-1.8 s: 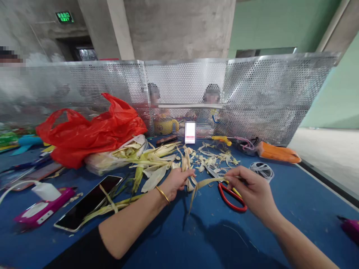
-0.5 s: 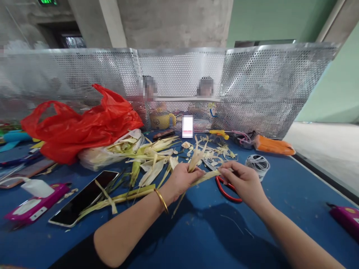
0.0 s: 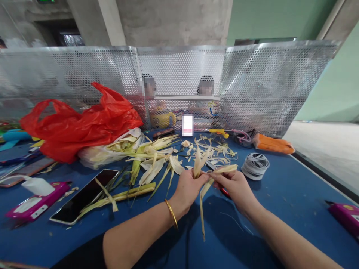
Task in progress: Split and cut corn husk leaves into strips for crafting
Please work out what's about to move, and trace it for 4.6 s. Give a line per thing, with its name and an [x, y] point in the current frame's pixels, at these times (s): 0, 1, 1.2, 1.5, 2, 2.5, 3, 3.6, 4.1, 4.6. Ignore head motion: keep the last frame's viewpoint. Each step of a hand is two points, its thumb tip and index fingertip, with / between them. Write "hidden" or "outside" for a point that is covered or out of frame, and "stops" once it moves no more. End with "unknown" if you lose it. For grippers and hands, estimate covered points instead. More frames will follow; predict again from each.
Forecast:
bundle of corn husk strips: [198, 164] [166, 143] [151, 134] [156, 127] [205, 157] [203, 157] [188, 149] [190, 152] [195, 159] [197, 161]
long corn husk strip: [208, 185] [234, 161] [238, 157] [233, 159] [220, 172] [216, 174] [223, 181] [219, 185] [214, 190] [212, 180]
left hand: [210, 175]/[208, 179] [183, 150]/[175, 155] [165, 136]/[159, 143] [169, 129]/[166, 135] [222, 168]/[217, 172] [218, 167]/[212, 171] [203, 154]/[197, 159] [207, 157]/[204, 163] [213, 168]/[207, 167] [213, 169]/[209, 172]
right hand: [209, 173]/[210, 178] [229, 158]/[234, 167] [233, 155]/[237, 162] [235, 152]/[238, 160] [224, 161]/[227, 166] [216, 169]/[220, 174] [215, 171]/[226, 178] [209, 175]/[219, 185] [205, 182]/[218, 193] [209, 174]/[217, 179]

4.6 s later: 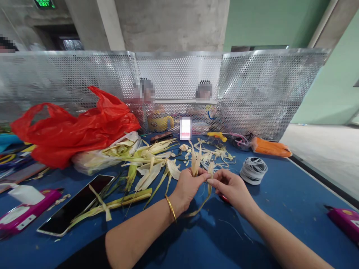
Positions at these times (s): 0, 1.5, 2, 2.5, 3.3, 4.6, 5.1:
bundle of corn husk strips: [195, 166] [177, 155] [175, 155] [178, 155] [182, 156] [198, 171] [199, 178]
long corn husk strip: [210, 185] [185, 168] [181, 169] [183, 172] [186, 177] [199, 183] hidden
red and yellow scissors: [223, 196] [222, 179] [222, 183] [222, 184] [221, 185] [227, 199] [227, 199]
left hand: [211, 174]/[207, 177] [191, 160]/[191, 166] [190, 160]/[188, 165] unknown
right hand: [207, 179]/[215, 184] [221, 186]/[215, 170] [213, 184]/[211, 175] [210, 184]/[209, 179] [224, 185]/[223, 181] [205, 182]/[207, 193] [205, 185]/[213, 200]

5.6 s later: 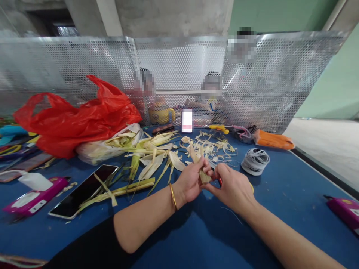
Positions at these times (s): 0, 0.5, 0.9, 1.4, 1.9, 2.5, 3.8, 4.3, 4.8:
bundle of corn husk strips: [201, 169] [219, 168] [219, 167] [221, 168] [222, 167] [215, 159] [220, 174] [200, 172] [203, 172]
left hand: [206, 154]/[206, 165] [223, 177]/[217, 187] [227, 180]/[215, 189] [221, 169]/[216, 183] [220, 174]/[212, 183] [215, 164]/[210, 175] [223, 181]/[217, 190] [206, 159]/[208, 163] [205, 159]/[212, 166]
right hand: [204, 185]/[216, 180] [211, 177]/[207, 172] [214, 172]/[210, 172] [224, 158]/[229, 168] [232, 156]/[236, 157] [234, 152]/[227, 155] [230, 155]/[230, 161] [208, 181]/[218, 172] [200, 188]/[210, 182]

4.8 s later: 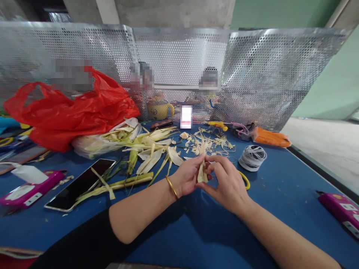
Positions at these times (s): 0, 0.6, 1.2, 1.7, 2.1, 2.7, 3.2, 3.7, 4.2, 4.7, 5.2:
bundle of corn husk strips: [202, 167] [209, 152] [220, 162] [219, 160] [216, 157] [207, 148] [200, 171] [209, 158] [180, 172] [176, 165] [172, 161]
red and yellow scissors: [238, 178] [238, 178] [238, 178] [238, 178] [238, 178] [238, 178] [238, 178] [238, 178] [225, 169] [257, 185] [250, 174]
left hand: [204, 154]/[210, 161] [212, 156]/[209, 167] [220, 164]/[213, 178] [214, 161]/[213, 174] [206, 158]/[204, 171] [199, 151]/[199, 159] [211, 155]/[213, 165] [203, 160]/[204, 169] [196, 151]/[196, 155] [188, 141]/[190, 145] [185, 137]/[186, 139]
right hand: [199, 182]/[209, 177] [214, 160]/[212, 156] [228, 151]/[228, 154] [230, 149]/[231, 153] [232, 145]/[231, 151] [225, 138]/[226, 144] [213, 150]/[214, 158] [222, 144]/[225, 153] [239, 186]/[233, 180] [278, 205]/[266, 200] [230, 210]/[229, 210]

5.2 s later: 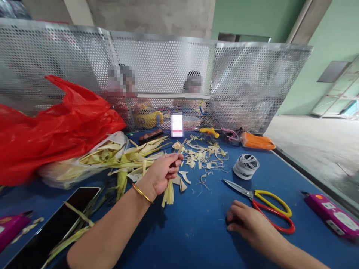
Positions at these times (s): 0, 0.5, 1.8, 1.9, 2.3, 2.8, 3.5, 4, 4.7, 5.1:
bundle of corn husk strips: [170, 185] [164, 174] [165, 178] [164, 178] [165, 177] [169, 186] [173, 191] [181, 206] [183, 203] [182, 203]
spool of gray twine: [246, 167] [246, 167] [246, 167] [246, 167] [246, 167] [246, 167] [246, 167] [230, 169] [225, 170] [242, 169]
left hand: [181, 156]/[183, 159] [171, 148]/[172, 150] [172, 149]/[173, 152] [172, 149]/[173, 152] [172, 148]/[174, 151] [178, 154]/[180, 157] [183, 160]/[185, 163] [199, 182]/[199, 187] [194, 179]/[196, 180] [194, 177]/[195, 179]
right hand: [233, 228]/[232, 228] [204, 187]/[199, 189] [195, 160]/[197, 160] [192, 159]/[193, 158] [186, 148]/[186, 147] [227, 167]/[227, 170] [229, 173]/[225, 173] [204, 203]/[203, 205] [218, 162]/[232, 158] [252, 170]/[238, 156]

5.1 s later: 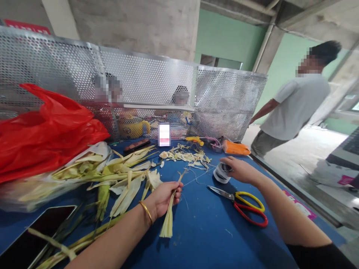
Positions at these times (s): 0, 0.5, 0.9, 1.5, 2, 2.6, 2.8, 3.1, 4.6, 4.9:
bundle of corn husk strips: [170, 210] [170, 208] [170, 207] [169, 206] [169, 205] [166, 199] [166, 197] [169, 199] [173, 204] [173, 202]
red and yellow scissors: [242, 203] [242, 203] [239, 201] [236, 204] [222, 197] [228, 206] stops
spool of gray twine: [223, 172] [231, 171] stops
short piece of gray twine: hidden hidden hidden hidden [188, 179] [190, 170] [182, 178] [187, 174] [186, 179] [188, 176]
left hand: [181, 184]/[182, 185] [180, 184]/[181, 184] [179, 182]/[180, 184] [179, 181]/[180, 183] [178, 180]/[180, 182] [183, 173]/[182, 180] [183, 173]/[182, 179] [187, 176]/[187, 183] [185, 176]/[186, 179] [186, 174]/[186, 177]
right hand: [232, 172]/[220, 161] [228, 169]/[226, 157] [254, 208]/[235, 193] [231, 204]/[224, 199] [211, 195]/[213, 195] [197, 184]/[194, 183] [179, 183]/[179, 184] [188, 173]/[186, 175] [184, 181]/[187, 187] [189, 173]/[191, 179]

